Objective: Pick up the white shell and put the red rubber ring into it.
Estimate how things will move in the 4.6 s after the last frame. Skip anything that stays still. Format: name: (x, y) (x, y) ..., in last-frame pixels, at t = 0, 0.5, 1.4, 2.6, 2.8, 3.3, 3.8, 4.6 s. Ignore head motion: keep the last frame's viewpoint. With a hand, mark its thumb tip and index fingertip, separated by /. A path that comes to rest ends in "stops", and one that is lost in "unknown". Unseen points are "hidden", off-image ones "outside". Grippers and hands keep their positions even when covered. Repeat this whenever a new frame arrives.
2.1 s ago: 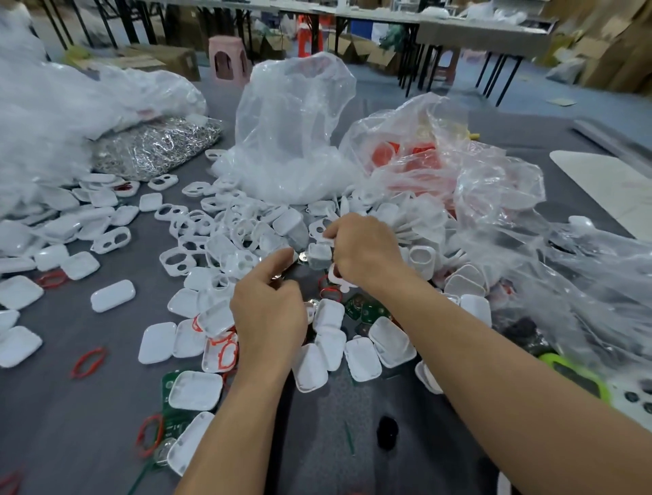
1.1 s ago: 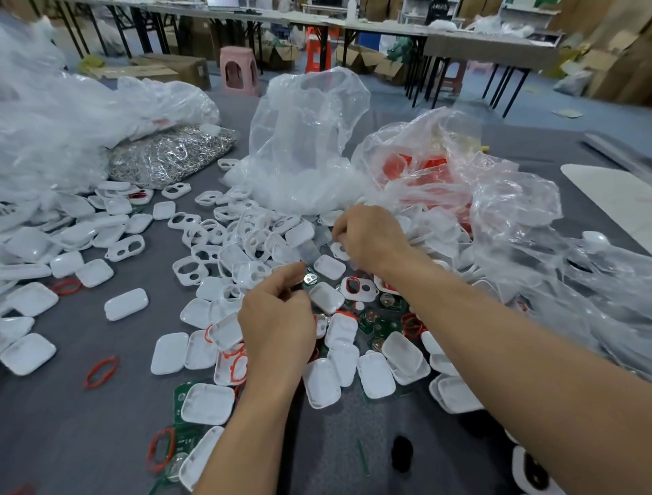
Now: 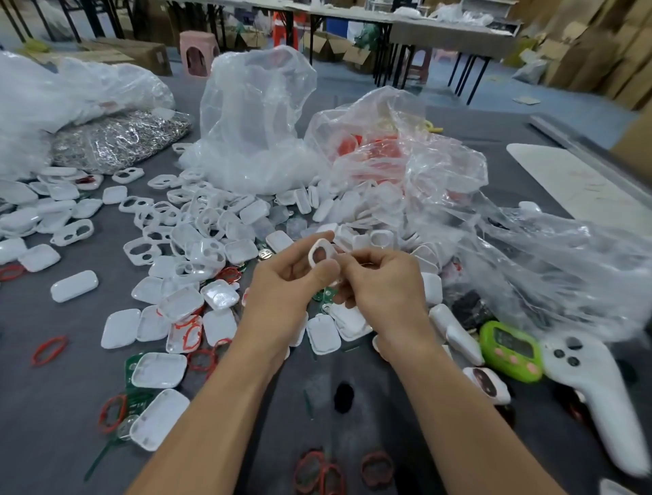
white shell with two holes: (322, 253) (269, 273) (314, 276) (326, 293) (327, 294) (326, 314) (332, 315) (321, 271)
red rubber ring: hidden hidden (358, 262) (334, 286) (334, 286) (333, 301) (337, 306) (329, 272)
left hand: (338, 265)/(335, 241) (275, 259)/(271, 241) (305, 246)/(319, 261) (333, 303)/(347, 268) (331, 307)/(345, 272) (335, 320)/(357, 289) (338, 327)/(359, 293) (323, 279)/(340, 243)
right hand: (331, 251)/(331, 260) (348, 308)/(324, 282) (362, 272)/(362, 260) (342, 287)/(333, 276) (339, 288)/(333, 280) (337, 318)/(339, 302) (338, 330)/(364, 305) (340, 263)/(334, 283)

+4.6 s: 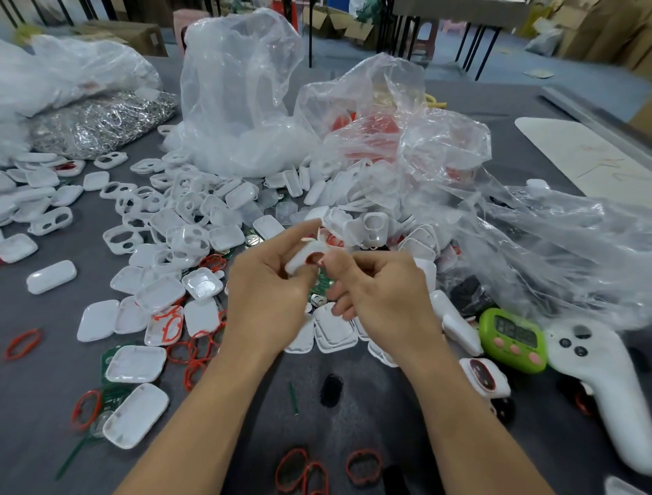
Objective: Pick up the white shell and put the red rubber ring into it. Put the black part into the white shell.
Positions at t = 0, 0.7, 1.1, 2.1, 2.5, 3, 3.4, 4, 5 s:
white shell with two holes: (306, 257) (269, 235) (270, 237) (250, 239) (308, 261) (309, 261) (308, 261) (326, 257) (329, 271)
red rubber ring: (315, 258) (269, 226) (270, 228) hidden hidden hidden hidden hidden hidden
black oval part: (331, 390) (331, 390) (331, 390) (315, 356) (331, 258) (339, 255) (336, 260) (332, 259) hidden
left hand: (310, 266)/(326, 227) (266, 248)/(262, 237) (270, 246)/(271, 235) (250, 241)/(246, 241) (310, 256)/(301, 261) (318, 263)/(303, 264) (313, 262)/(320, 252) (326, 266)/(349, 269) (317, 259)/(346, 258)
right hand: (324, 248)/(320, 270) (320, 284)/(308, 275) (321, 285)/(314, 287) (321, 359)/(320, 348) (337, 260)/(331, 245) (339, 272)/(349, 253) (337, 266)/(333, 246) (325, 271)/(329, 237) (335, 264)/(333, 268)

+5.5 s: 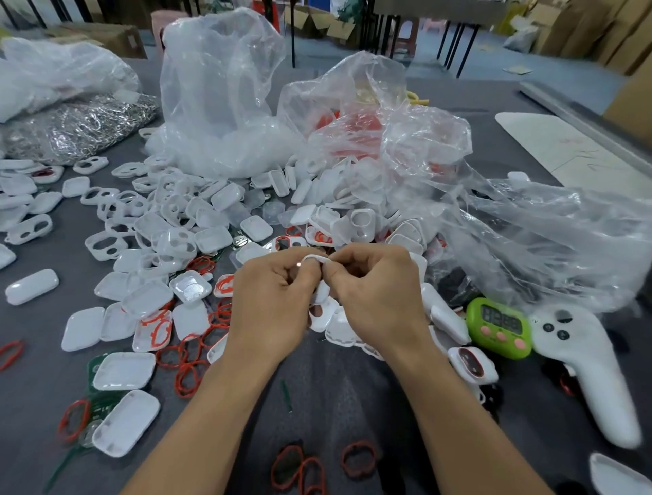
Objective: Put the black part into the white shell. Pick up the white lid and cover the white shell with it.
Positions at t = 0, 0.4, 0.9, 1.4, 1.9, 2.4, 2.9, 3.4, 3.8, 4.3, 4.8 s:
white shell with two holes: (316, 272) (326, 275) (265, 235) (252, 232) (249, 232) (252, 232) (253, 229) (267, 234) (269, 235) (283, 237) (299, 242)
black oval part: hidden (326, 263) (263, 228) (250, 225) (246, 226) (250, 226) (250, 223) (264, 226) (266, 227) (278, 229) (295, 235)
left hand: (307, 259)/(338, 259) (315, 256)/(339, 248) (251, 225)/(279, 218) (238, 223)/(267, 221) (235, 223)/(263, 220) (241, 223)/(265, 221) (241, 220)/(263, 215) (252, 224)/(277, 216) (254, 223)/(279, 216) (269, 229)/(289, 216) (288, 242)/(304, 212)
right hand: (327, 263)/(323, 272) (328, 252)/(330, 256) (330, 235)/(334, 210) (330, 236)/(337, 241) (331, 218)/(334, 225) (362, 216)/(361, 223) (320, 249)/(314, 250) (373, 240)/(369, 207) (360, 265)/(354, 270) (334, 243)/(334, 244) (303, 246)/(309, 241)

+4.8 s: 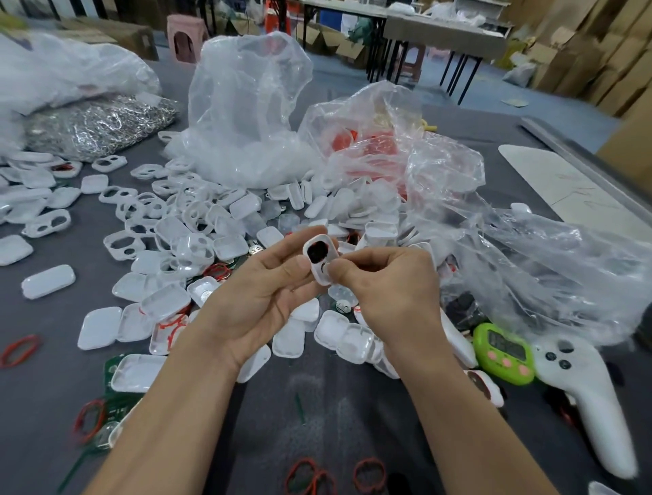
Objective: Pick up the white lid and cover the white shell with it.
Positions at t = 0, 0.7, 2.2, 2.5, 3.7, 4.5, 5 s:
white shell with two holes: (322, 258) (320, 256) (272, 235) (275, 236) (277, 240) (291, 248) (313, 264)
black oval part: (318, 251) (316, 250) (268, 227) (271, 229) (273, 233) (288, 241) (310, 256)
translucent white lid: hidden hidden hidden hidden hidden (390, 259) (347, 254)
left hand: (312, 258)/(329, 231) (312, 258)/(328, 231) (256, 234)/(281, 209) (262, 234)/(283, 210) (253, 240)/(275, 233) (278, 242)/(299, 223) (304, 257)/(323, 239)
right hand: (324, 262)/(331, 258) (321, 254)/(323, 253) (377, 274)/(360, 268) (349, 289)/(344, 271) (454, 291)/(434, 282) (385, 256)/(407, 241) (357, 250)/(360, 244)

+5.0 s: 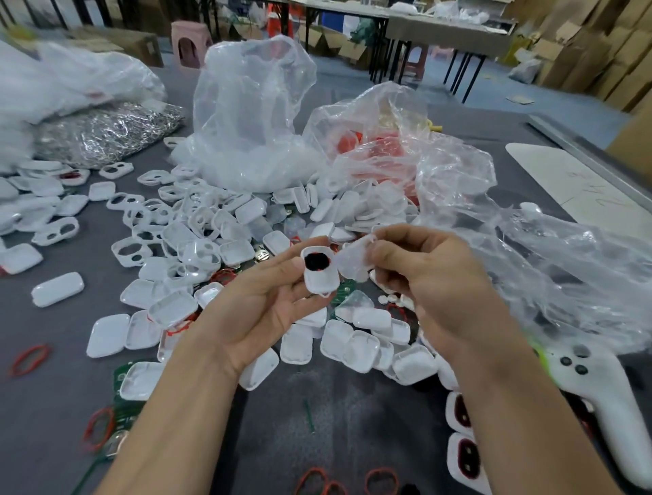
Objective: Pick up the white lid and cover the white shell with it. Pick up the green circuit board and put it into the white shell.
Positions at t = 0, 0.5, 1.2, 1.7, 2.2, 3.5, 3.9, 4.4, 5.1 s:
white shell with two holes: (320, 269) (319, 277) (322, 264) (322, 264) (325, 268) (334, 288) (337, 285) (297, 251) (316, 262)
black oval part: (317, 261) (317, 267) (318, 259) (318, 261) (321, 265) (335, 279) (340, 275) (295, 245) (315, 253)
translucent white lid: (354, 259) (342, 270) (336, 270) (331, 264) (329, 269) (334, 287) (337, 285) (297, 251) (316, 261)
green circuit board: hidden hidden hidden hidden hidden hidden hidden (342, 289) (363, 279)
left hand: (311, 263)/(330, 243) (314, 265)/(339, 251) (316, 270)/(334, 240) (318, 278)/(328, 240) (320, 287)/(327, 244) (333, 286)/(349, 262) (334, 277)/(347, 260) (287, 240)/(312, 238) (308, 249)/(331, 246)
right hand: (364, 254)/(367, 249) (352, 250)/(344, 248) (353, 258)/(353, 260) (347, 265)/(340, 269) (333, 257)/(352, 284) (356, 280)/(356, 275) (347, 288)/(353, 267) (365, 265)/(355, 271) (374, 277)/(361, 261)

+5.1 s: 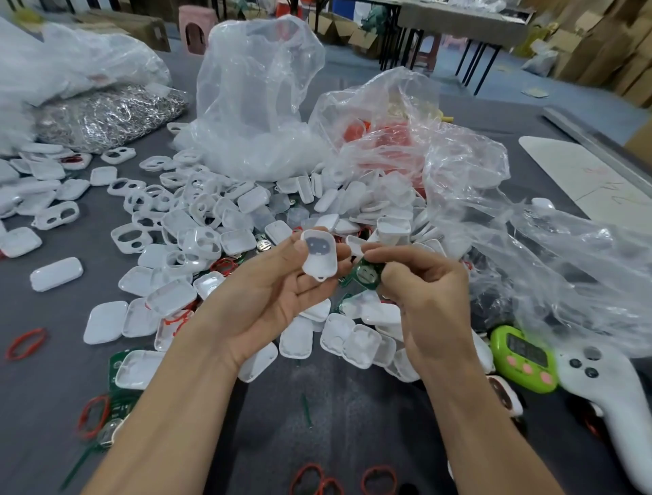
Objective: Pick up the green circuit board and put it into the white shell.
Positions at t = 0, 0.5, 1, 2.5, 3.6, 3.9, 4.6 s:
white shell with two holes: (319, 254) (330, 261) (352, 285) (351, 290) (352, 289) (340, 286) (350, 279)
black oval part: (318, 245) (329, 251) hidden hidden hidden hidden hidden
translucent white lid: (319, 253) (330, 260) (351, 282) hidden hidden hidden hidden
green circuit board: (367, 274) (372, 275) (363, 277) (351, 283) (353, 282) (341, 282) (355, 273)
left hand: (310, 240)/(335, 238) (321, 247)/(345, 242) (344, 256)/(376, 263) (356, 292)/(379, 278) (355, 284)/(379, 275) (340, 281)/(367, 277) (348, 276)/(370, 271)
right hand: (379, 271)/(366, 255) (373, 275)/(384, 265) (376, 267)/(379, 261) (360, 266)/(365, 268) (360, 274)/(353, 265) (348, 273)/(337, 265) (342, 287)/(343, 263)

